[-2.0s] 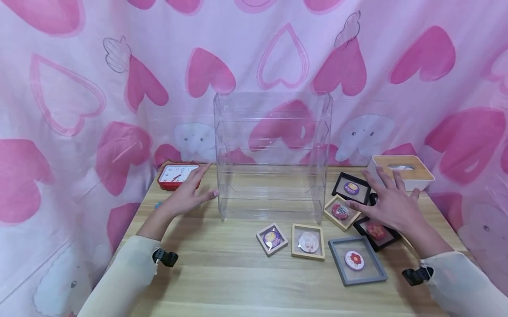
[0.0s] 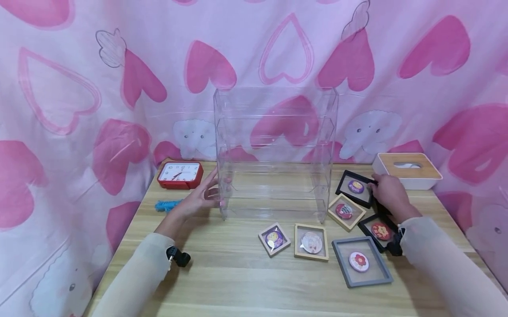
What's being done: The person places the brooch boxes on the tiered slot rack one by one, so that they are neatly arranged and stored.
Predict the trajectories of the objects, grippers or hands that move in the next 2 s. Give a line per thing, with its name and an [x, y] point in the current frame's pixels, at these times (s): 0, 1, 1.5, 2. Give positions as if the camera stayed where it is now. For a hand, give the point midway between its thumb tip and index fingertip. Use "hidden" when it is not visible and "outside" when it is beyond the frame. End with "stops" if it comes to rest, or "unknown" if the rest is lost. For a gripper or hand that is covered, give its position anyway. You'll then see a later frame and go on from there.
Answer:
black frame box with purple and yellow brooch: [356, 188] [352, 184] [360, 168] [383, 127]
right hand: [375, 182] [373, 176] [381, 158] [409, 114]

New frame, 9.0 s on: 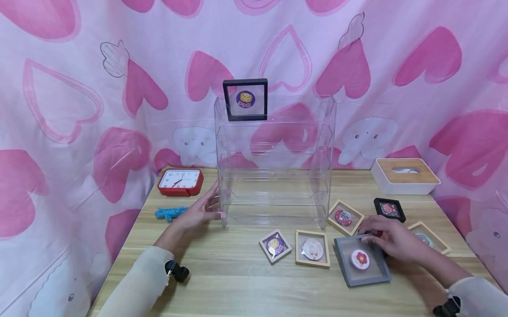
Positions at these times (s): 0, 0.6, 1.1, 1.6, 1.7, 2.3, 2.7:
gray frame box with red flower brooch: [362, 259] [365, 239] [365, 202] [362, 158] [359, 149] [331, 106] [315, 79]
right hand: [364, 240] [374, 220] [381, 184] [383, 138] [380, 129] [354, 82] [343, 65]

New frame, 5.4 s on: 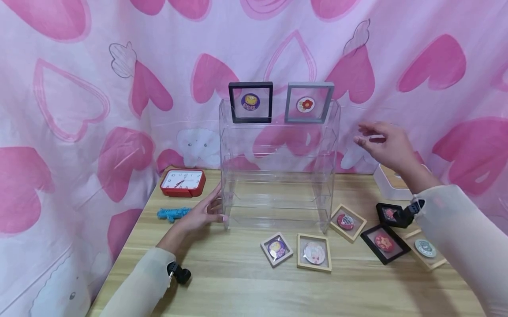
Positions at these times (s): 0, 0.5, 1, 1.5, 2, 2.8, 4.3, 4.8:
wooden frame box with red and green brooch: [347, 222] [347, 222] [347, 222] [347, 222] [351, 219] [364, 203] [283, 130] [263, 137]
right hand: [357, 133] [349, 180] [342, 205] [339, 210] [346, 207] [364, 188] [293, 118] [271, 125]

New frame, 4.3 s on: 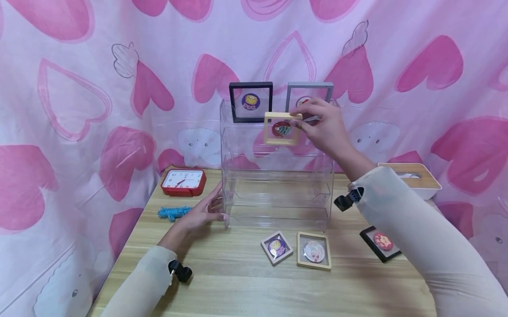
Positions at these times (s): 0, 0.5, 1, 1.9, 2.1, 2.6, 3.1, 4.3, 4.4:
wooden frame box with red and green brooch: [283, 129] [263, 136] [253, 136] stops
right hand: [293, 117] [271, 125] [261, 127] [274, 126] [284, 130] [306, 143] [324, 162] [331, 230] [330, 234]

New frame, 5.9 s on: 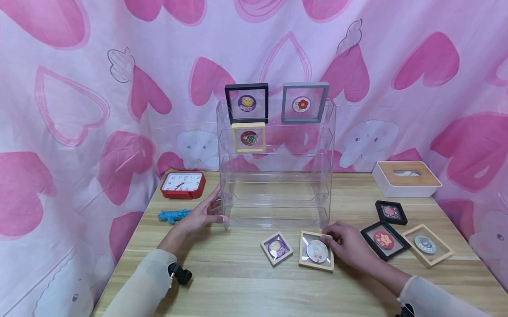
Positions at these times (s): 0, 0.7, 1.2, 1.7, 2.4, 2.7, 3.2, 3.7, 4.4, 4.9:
wooden frame box with pale pink brooch: [317, 251] [323, 233] [325, 191] [315, 154] [301, 130] [299, 136] stops
right hand: [323, 240] [332, 220] [339, 180] [332, 143] [313, 120] [312, 126] [311, 129] [314, 141] [288, 211] [282, 233]

